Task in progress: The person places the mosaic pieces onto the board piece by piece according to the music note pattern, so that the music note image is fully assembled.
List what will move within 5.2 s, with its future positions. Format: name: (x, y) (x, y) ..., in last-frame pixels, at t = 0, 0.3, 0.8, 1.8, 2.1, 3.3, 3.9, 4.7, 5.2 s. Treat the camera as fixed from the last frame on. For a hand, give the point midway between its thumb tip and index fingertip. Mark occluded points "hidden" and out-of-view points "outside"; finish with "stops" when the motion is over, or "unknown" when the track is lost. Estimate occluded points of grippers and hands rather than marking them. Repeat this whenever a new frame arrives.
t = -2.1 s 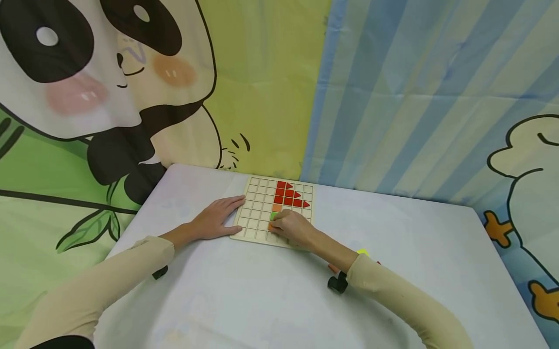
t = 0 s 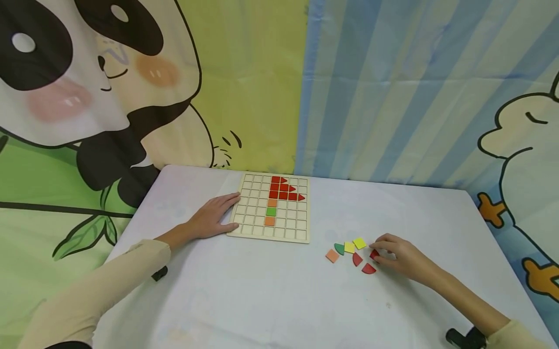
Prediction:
red quarter-circle tile: (374, 254) (374, 256) (373, 250) (271, 227) (268, 229) hidden (264, 230) stops
right hand: (371, 257) (373, 262) (368, 255) (268, 233) (263, 233) (261, 236) (262, 236) (276, 228) (334, 228)

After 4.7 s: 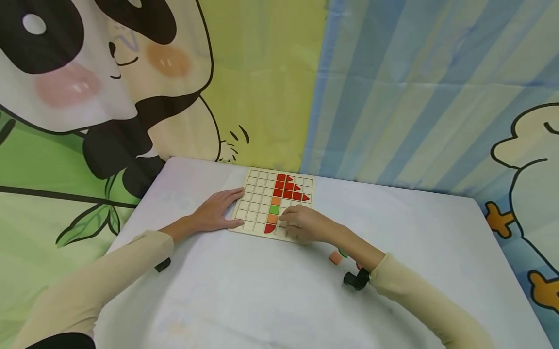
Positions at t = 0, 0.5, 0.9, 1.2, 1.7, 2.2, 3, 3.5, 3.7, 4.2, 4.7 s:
yellow square tile: (364, 246) (364, 246) (364, 246) (364, 246) (363, 246) (360, 233) (292, 209) (263, 222) (260, 226) stops
right hand: (281, 227) (339, 229) (364, 247) (363, 251) (361, 251) (356, 238) (289, 215) (260, 226) (257, 231) stops

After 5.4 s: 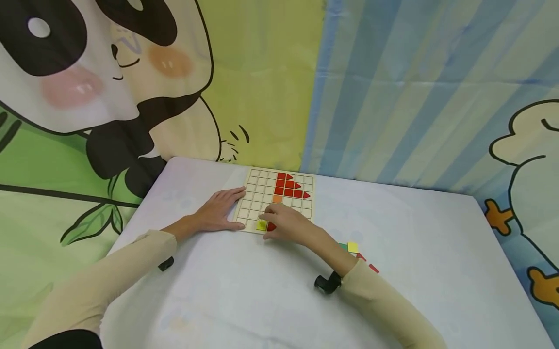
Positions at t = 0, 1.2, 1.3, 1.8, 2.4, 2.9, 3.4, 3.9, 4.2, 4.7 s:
yellow square tile: (353, 247) (353, 247) (353, 248) (354, 246) (340, 230) (313, 222) (267, 214) stops
right hand: (260, 231) (355, 252) (353, 253) (353, 250) (339, 236) (310, 227) (264, 219) (259, 221) (260, 221) (275, 212)

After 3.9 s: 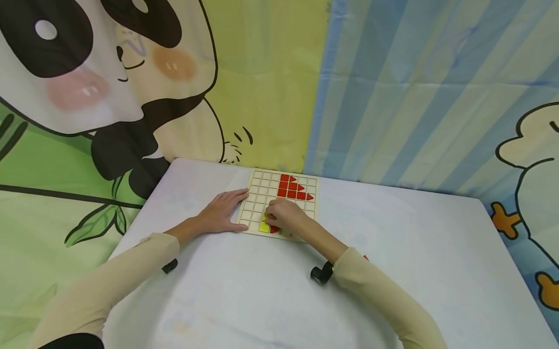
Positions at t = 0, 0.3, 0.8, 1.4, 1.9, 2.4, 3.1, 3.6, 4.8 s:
green quarter-circle tile: (346, 251) (346, 251) (346, 251) (346, 251) (346, 250) (348, 247) (345, 233) (335, 225) (271, 205)
right hand: (262, 222) (263, 223) (278, 214) (337, 237) (345, 253) (346, 252) (343, 239) (328, 228) (265, 207)

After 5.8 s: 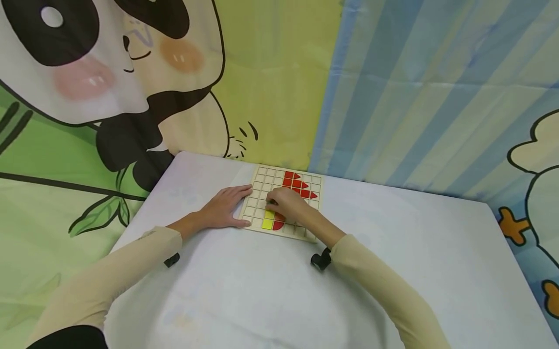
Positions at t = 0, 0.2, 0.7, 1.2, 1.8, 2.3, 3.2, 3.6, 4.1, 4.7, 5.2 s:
red quarter-circle tile: (369, 263) (369, 263) (369, 263) (369, 263) (369, 263) (369, 263) (369, 263) (369, 263) (369, 261) (369, 257) (354, 242)
right hand: (263, 208) (263, 208) (265, 209) (268, 212) (268, 210) (316, 214) (356, 256) (354, 261) (363, 262) (365, 260) (349, 247)

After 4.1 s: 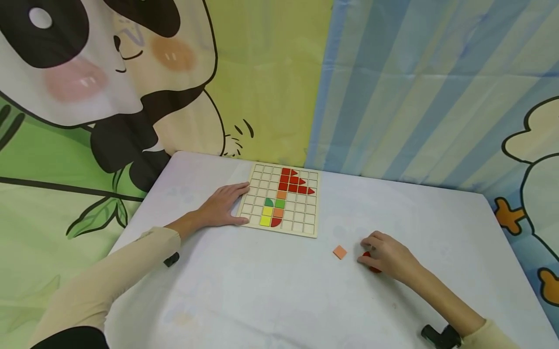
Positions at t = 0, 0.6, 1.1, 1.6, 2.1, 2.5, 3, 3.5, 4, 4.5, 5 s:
red quarter-circle tile: (366, 255) (366, 251) (351, 237) (277, 216) (255, 217) stops
right hand: (360, 256) (363, 254) (346, 242) (271, 222) (251, 221) (251, 223) (255, 221) (311, 225) (354, 256) (348, 261) (337, 254)

